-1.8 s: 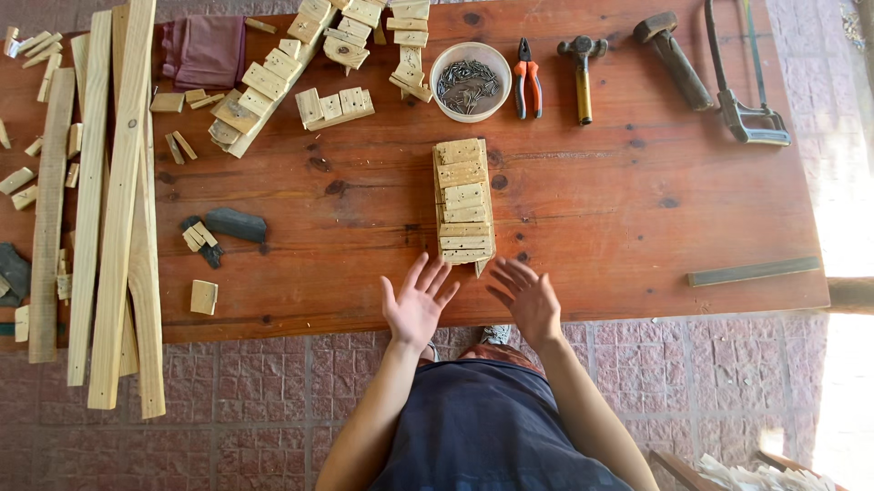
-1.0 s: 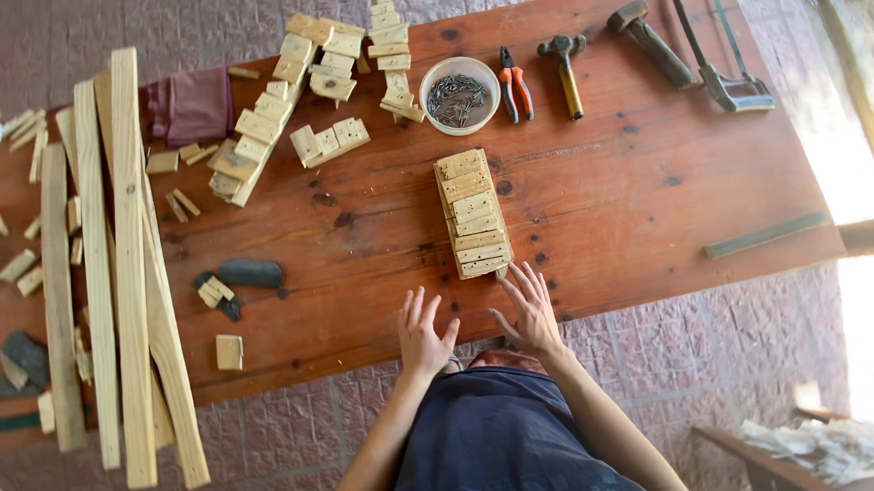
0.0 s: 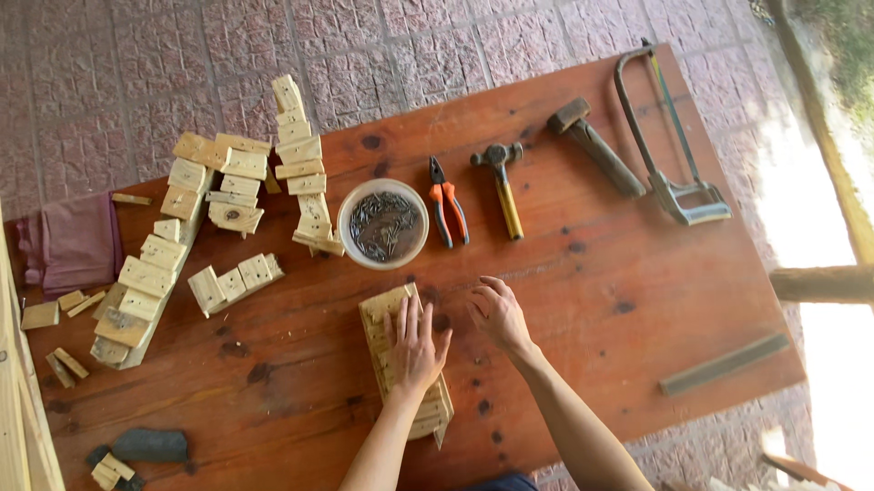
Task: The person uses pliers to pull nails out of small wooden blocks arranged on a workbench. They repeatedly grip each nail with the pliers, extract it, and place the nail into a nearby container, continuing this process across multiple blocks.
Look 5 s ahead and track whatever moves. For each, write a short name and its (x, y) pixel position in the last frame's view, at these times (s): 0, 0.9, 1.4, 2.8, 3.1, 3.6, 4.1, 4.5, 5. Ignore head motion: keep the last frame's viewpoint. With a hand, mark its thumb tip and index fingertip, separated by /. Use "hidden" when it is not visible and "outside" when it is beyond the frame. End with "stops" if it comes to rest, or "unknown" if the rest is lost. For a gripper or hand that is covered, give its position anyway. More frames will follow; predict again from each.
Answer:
orange-handled pliers: (444, 198) (465, 239) (512, 399) (468, 429) (470, 427) (466, 424) (470, 423) (475, 423) (480, 417)
left hand: (451, 329)/(430, 306) (441, 329)/(436, 317) (415, 435)/(417, 428) (397, 406)/(389, 397) (388, 402)/(381, 394) (382, 408)/(381, 398) (383, 406)/(381, 398) (384, 405)/(382, 399) (460, 420)/(451, 409)
right hand: (468, 305)/(473, 292) (460, 259)/(469, 245) (507, 424)/(499, 409) (486, 438)/(476, 420) (484, 432)/(477, 414) (477, 430)/(474, 415) (478, 445)/(478, 420) (483, 443)/(480, 420) (480, 442)/(474, 430)

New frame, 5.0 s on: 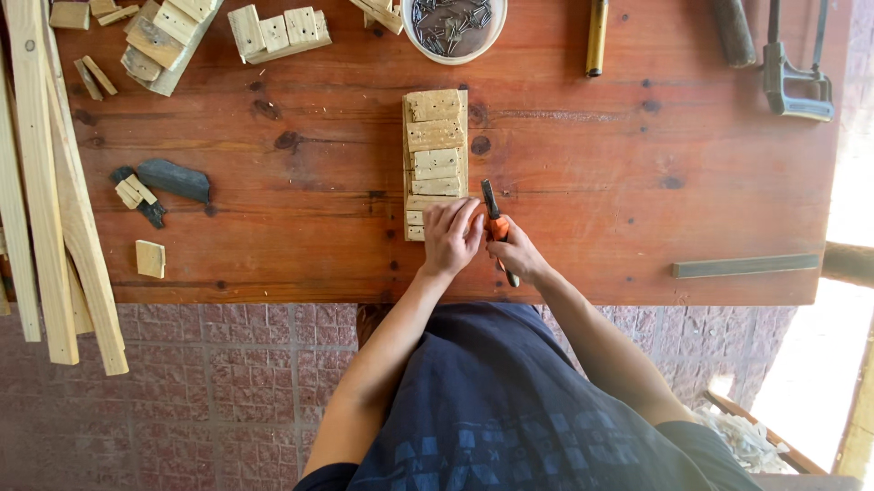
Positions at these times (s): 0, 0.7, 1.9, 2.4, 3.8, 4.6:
orange-handled pliers: (498, 229) (511, 248) (506, 232) (486, 235) (441, 244) (446, 244)
small metal nail: (481, 202) (479, 209) (435, 44) hidden hidden hidden
left hand: (484, 216)/(479, 199) (478, 208)/(478, 208) (434, 52)/(436, 45) (379, 221)/(377, 214) (408, 233)/(402, 230) (410, 233)/(405, 227)
right hand: (492, 250)/(489, 237) (496, 262)/(500, 253) (494, 253)/(493, 239) (487, 249)/(482, 225) (450, 249)/(455, 233) (457, 262)/(460, 236)

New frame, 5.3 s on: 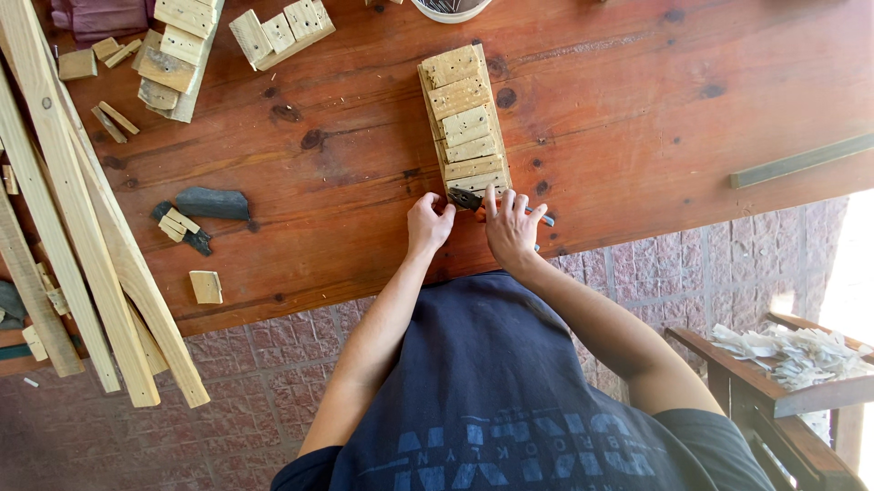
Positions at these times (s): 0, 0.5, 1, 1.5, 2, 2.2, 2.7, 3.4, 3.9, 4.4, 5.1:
orange-handled pliers: (490, 209) (487, 205) (495, 203) (494, 187) (509, 153) (517, 144) (528, 130) (539, 135) (543, 157) (546, 161) (563, 141)
small metal nail: hidden hidden (469, 160) (475, 149) (461, 85) (446, 24) outside hidden hidden hidden hidden
left hand: (450, 205)/(445, 202) (452, 205)/(445, 205) (447, 191)/(439, 194) (476, 153)/(475, 148) (468, 84)/(467, 86) (447, 24)/(447, 26) (434, 4)/outside (439, 182)/(436, 176) (467, 207)/(458, 193) (470, 209)/(465, 196) (468, 216)/(455, 203)
right hand: (504, 220)/(493, 187) (501, 223)/(491, 185) (494, 226)/(482, 190) (489, 206)/(483, 171) (498, 164)/(495, 149) (511, 153)/(502, 135) (519, 135)/(516, 115) (532, 149)/(547, 120) (538, 175)/(557, 142) (542, 182)/(559, 147) (524, 190)/(526, 177)

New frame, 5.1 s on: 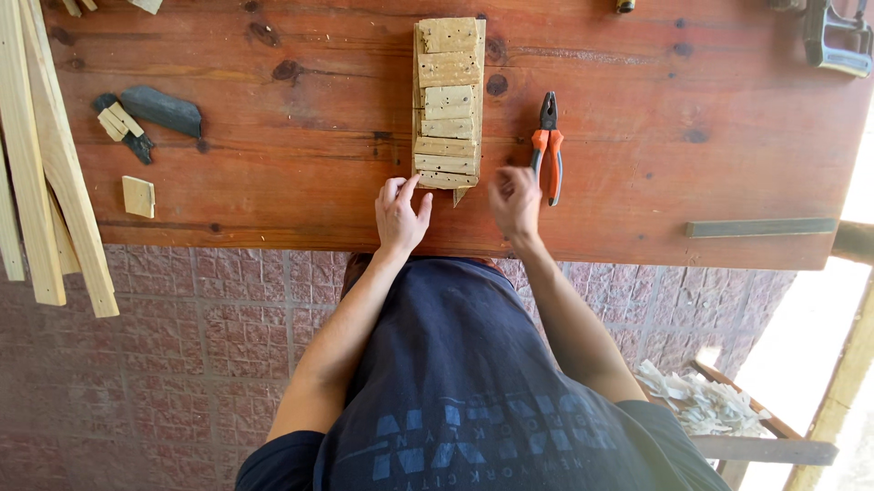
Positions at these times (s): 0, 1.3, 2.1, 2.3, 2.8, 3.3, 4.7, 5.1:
orange-handled pliers: (548, 145) (548, 145) (548, 145) (548, 145) (548, 145) (545, 137) (493, 183) (488, 181)
narrow wooden slat with nail holes: (445, 180) (299, 198) (271, 199) stops
left hand: (429, 196)/(419, 179) (290, 228)/(292, 225) (272, 221)/(273, 220) (308, 186)/(310, 184) (443, 171)/(443, 163) (474, 174)/(474, 157) (425, 109)/(424, 95) (430, 108)/(424, 95)
right hand: (492, 185)/(497, 172) (307, 188)/(292, 170) (301, 200)/(298, 185) (351, 203)/(350, 189) (517, 180)/(528, 167) (517, 166)/(548, 156) (486, 208)/(496, 201) (489, 199)/(497, 189)

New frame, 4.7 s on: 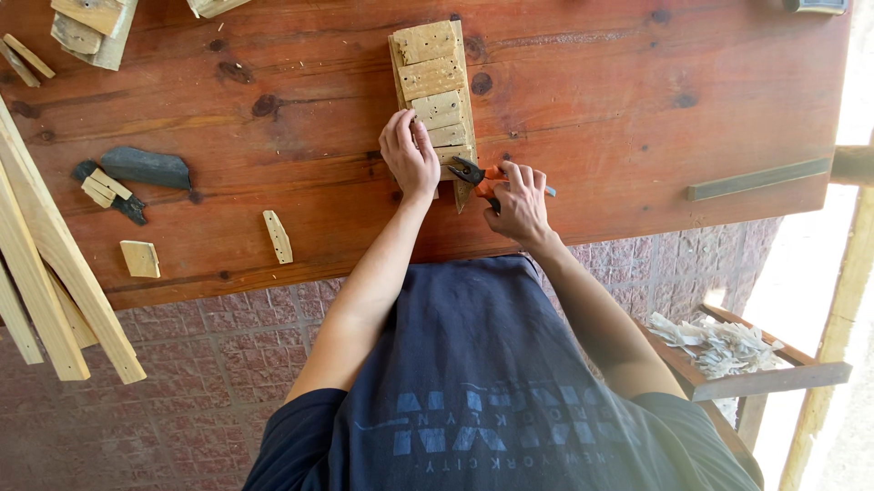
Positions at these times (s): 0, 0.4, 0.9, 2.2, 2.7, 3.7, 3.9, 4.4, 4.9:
orange-handled pliers: (494, 181) (489, 181) (487, 181) (494, 187) (491, 190) (500, 162) (502, 158) (500, 155) (469, 169)
small metal nail: hidden hidden hidden (471, 144) (473, 158) (424, 15) outside hidden hidden
left hand: (419, 124)/(415, 110) (423, 122)/(415, 109) (428, 121)/(417, 109) (447, 153)/(438, 133) (474, 161)/(475, 156) (420, 22)/(419, 17) outside outside (387, 158)/(384, 143)
right hand: (493, 209)/(502, 201) (495, 200)/(501, 189) (496, 193)/(504, 190) (487, 209)/(489, 209) (477, 202)/(484, 213) (485, 172)/(482, 177) (482, 165)/(478, 170) (485, 161)/(482, 165) (468, 188)/(477, 186)

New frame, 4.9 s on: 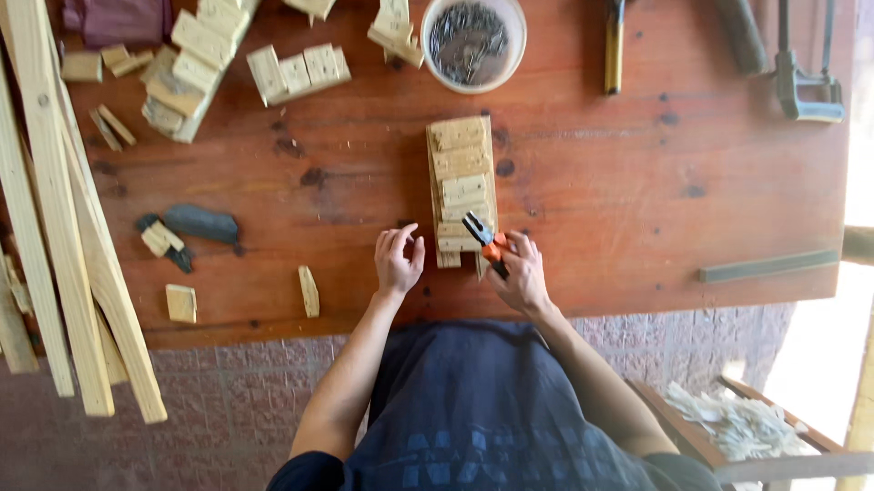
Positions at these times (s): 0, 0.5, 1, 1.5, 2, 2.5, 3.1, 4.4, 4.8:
orange-handled pliers: (493, 248) (473, 260) (472, 259) (471, 253) (470, 256) (471, 253) (471, 254) (499, 274) (518, 272)
left hand: (420, 237)/(419, 224) (434, 258)/(423, 235) (443, 261)/(429, 236) (441, 256)/(428, 233) (440, 257)/(427, 234) (440, 257)/(427, 234) (439, 257)/(427, 234) (480, 258)/(480, 258) (475, 243)/(481, 246)
right hand: (491, 267)/(500, 266) (470, 285)/(483, 276) (470, 273)/(484, 268) (470, 275)/(488, 267) (486, 273)/(484, 267) (475, 277)/(486, 260) (484, 274)/(489, 265) (494, 295)/(499, 298) (511, 292)/(512, 292)

